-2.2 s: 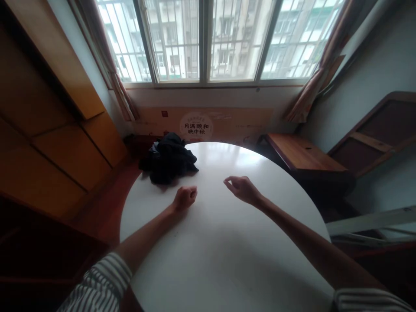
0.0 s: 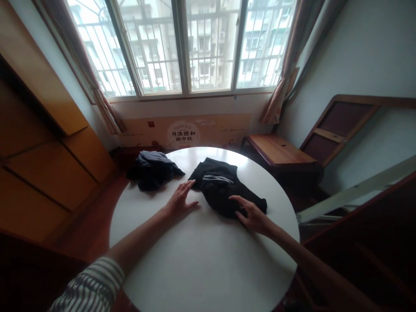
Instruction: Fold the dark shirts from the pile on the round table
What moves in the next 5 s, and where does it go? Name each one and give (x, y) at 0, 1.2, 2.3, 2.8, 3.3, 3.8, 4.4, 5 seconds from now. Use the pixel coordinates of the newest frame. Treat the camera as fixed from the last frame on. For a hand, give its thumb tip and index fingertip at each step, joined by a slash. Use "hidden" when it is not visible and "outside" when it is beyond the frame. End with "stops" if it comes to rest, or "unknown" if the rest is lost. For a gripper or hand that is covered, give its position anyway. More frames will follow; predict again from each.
black polo shirt with white sleeve stripes: (226, 185) (214, 208) (212, 187) (217, 179) (225, 194) (200, 163) (201, 172) (211, 213)
left hand: (198, 202)/(197, 182) (173, 164)/(175, 167) (206, 183)/(199, 187) (215, 197)/(209, 182) (169, 176)/(171, 170) (175, 137)/(175, 134) (194, 182)/(193, 178) (166, 182)/(169, 193)
right hand: (236, 212)/(228, 198) (248, 200)/(244, 192) (226, 154)/(224, 154) (225, 163)/(227, 159) unknown

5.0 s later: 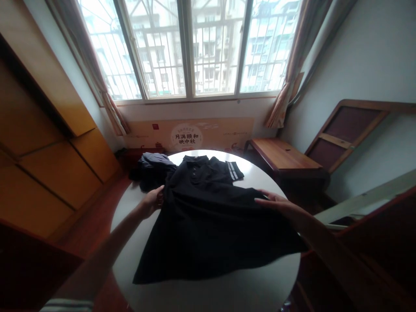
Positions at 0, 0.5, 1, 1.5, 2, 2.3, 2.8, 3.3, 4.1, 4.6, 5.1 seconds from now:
black polo shirt with white sleeve stripes: (209, 217) (206, 220) (206, 224) (211, 236) (211, 238) (210, 240) (211, 224) (213, 219) stops
left hand: (166, 183)/(169, 194) (152, 221)/(154, 215) (189, 171)/(192, 166) (204, 184)/(201, 185) (198, 185)/(201, 182) (199, 197)/(198, 193) (189, 163)/(194, 153) (190, 225)/(194, 220) (175, 252)/(168, 266) (213, 191)/(212, 183) (214, 192)/(213, 183)
right hand: (256, 201)/(248, 191) (284, 255)/(264, 237) (226, 177)/(229, 171) (260, 203)/(263, 204) (227, 184)/(229, 175) (229, 188)/(227, 186) (237, 165)/(236, 163) (239, 234)/(231, 220) (272, 240)/(263, 233) (243, 171)/(245, 172) (250, 165)/(251, 162)

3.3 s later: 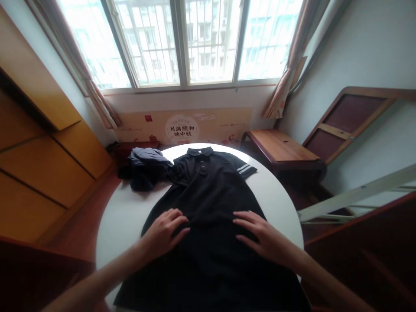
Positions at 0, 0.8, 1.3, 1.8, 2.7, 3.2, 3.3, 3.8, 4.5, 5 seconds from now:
black polo shirt with white sleeve stripes: (209, 217) (209, 217) (211, 219) (212, 218) (211, 212) (214, 212) (217, 212) (211, 214) (209, 214) (211, 218)
left hand: (186, 229)/(190, 223) (169, 261)/(162, 276) (211, 188)/(209, 179) (211, 189)/(210, 180) (198, 160)/(196, 156) (198, 161)/(195, 160) (195, 163)/(193, 163) (173, 180)/(179, 173) (152, 151)/(153, 144) (174, 259)/(178, 250)
right hand: (239, 237)/(230, 221) (276, 244)/(265, 235) (242, 165)/(244, 166) (249, 159)/(251, 156) (205, 163)/(205, 158) (191, 228)/(188, 206) (193, 277)/(182, 242) (178, 306)/(174, 284) outside/(170, 305) (277, 294)/(265, 274)

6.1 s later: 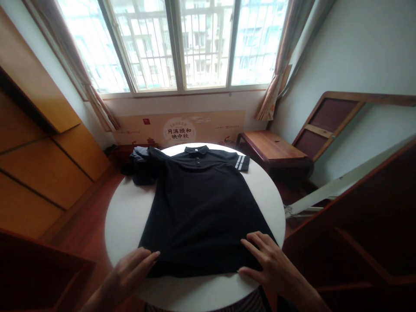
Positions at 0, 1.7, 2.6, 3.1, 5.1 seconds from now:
left hand: (148, 263)/(161, 255) (145, 258)/(137, 263) (200, 197)/(201, 186) unknown
right hand: (241, 268)/(240, 242) (270, 217)/(266, 214) (248, 157)/(248, 154) (229, 158)/(229, 156) (195, 211)/(188, 199)

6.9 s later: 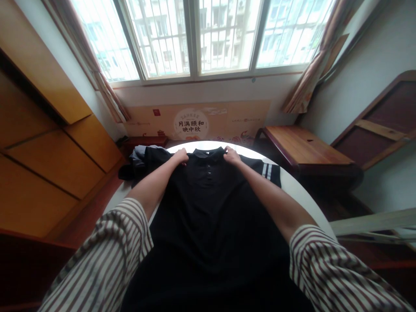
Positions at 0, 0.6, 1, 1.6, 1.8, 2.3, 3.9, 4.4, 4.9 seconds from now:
black polo shirt with white sleeve stripes: (212, 217) (216, 218) (216, 222) (214, 231) (215, 232) (215, 233) (216, 242) (218, 251) (215, 230)
left hand: (189, 155)/(186, 150) (194, 159)/(197, 154) outside/(169, 292) outside outside outside outside (146, 292)/(145, 292) (214, 228)/(215, 209)
right hand: (224, 155)/(223, 151) (224, 176)/(220, 167) outside/(257, 308) outside outside outside unknown

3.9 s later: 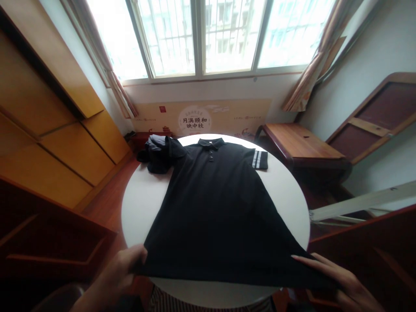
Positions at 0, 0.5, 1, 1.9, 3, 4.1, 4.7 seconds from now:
black polo shirt with white sleeve stripes: (216, 205) (218, 202) (216, 202) (215, 200) (219, 194) (222, 201) (222, 200)
left hand: (133, 269)/(140, 269) (170, 220)/(168, 223) (215, 195)/(216, 184) (215, 196)/(217, 184) (213, 162)/(215, 158) (163, 251)/(178, 249) (161, 250)/(174, 249)

